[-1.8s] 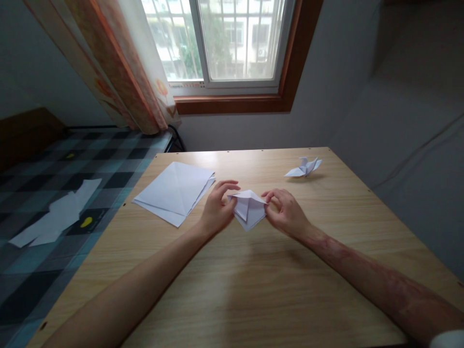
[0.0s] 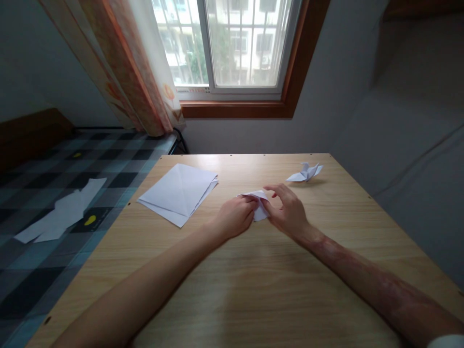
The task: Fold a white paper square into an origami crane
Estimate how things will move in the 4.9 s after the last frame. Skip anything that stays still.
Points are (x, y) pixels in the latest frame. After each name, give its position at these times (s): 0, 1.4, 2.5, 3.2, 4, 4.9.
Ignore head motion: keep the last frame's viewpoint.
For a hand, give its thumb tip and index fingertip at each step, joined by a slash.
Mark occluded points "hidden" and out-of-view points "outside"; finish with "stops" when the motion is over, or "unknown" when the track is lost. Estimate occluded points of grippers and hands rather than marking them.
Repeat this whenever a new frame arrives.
folded white paper square: (259, 205) (264, 205) (265, 206) (253, 209) (248, 211) (244, 224)
left hand: (253, 211)/(261, 210) (261, 212)/(267, 202) (261, 213)/(265, 208) (254, 221)/(250, 219) (241, 212)/(237, 219) (244, 223)/(243, 217)
right hand: (265, 198)/(263, 192) (269, 195)/(260, 190) (270, 194)/(261, 188) (264, 203)/(257, 193) (263, 206)/(256, 202) (262, 208)/(255, 206)

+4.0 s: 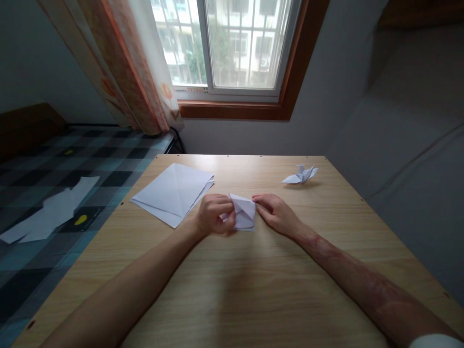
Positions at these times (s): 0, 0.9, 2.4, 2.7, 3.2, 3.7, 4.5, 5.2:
folded white paper square: (243, 213) (238, 225) (246, 223) (246, 225) (249, 223) (255, 229) (248, 227) (249, 206)
left hand: (236, 213)/(232, 220) (238, 224)/(238, 218) (248, 204)/(241, 213) (247, 205)/(241, 216) (249, 202)/(243, 215) (251, 208)/(246, 213) (251, 204)/(246, 209) (247, 199)/(243, 205)

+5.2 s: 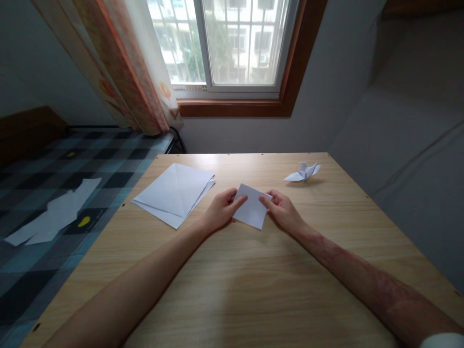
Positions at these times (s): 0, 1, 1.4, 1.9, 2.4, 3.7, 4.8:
folded white paper square: (251, 206) (256, 202) (252, 201) (256, 198) (252, 214) (251, 213) (257, 201)
left hand: (249, 198)/(244, 204) (249, 197)/(242, 208) (242, 190)/(238, 208) (242, 191)/(237, 206) (250, 199)/(249, 204) stops
right hand: (260, 197)/(259, 202) (269, 190)/(264, 202) (267, 191)/(264, 204) (269, 189)/(266, 197) (258, 200)/(256, 206) (257, 200)/(257, 203) (267, 191)/(265, 191)

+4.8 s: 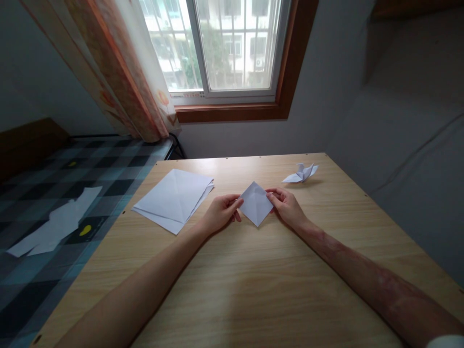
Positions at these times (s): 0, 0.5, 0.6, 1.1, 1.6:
folded white paper square: (256, 204) (254, 204) (253, 206) (254, 211) (256, 214)
left hand: (247, 201)/(247, 206) (241, 196)/(244, 202) (240, 194)/(242, 196) (253, 217)/(251, 216) (245, 214)/(250, 215)
right hand: (266, 194)/(264, 193) (266, 196)/(265, 189) (265, 198)/(263, 192) (265, 203)/(265, 210) (263, 206)/(260, 202)

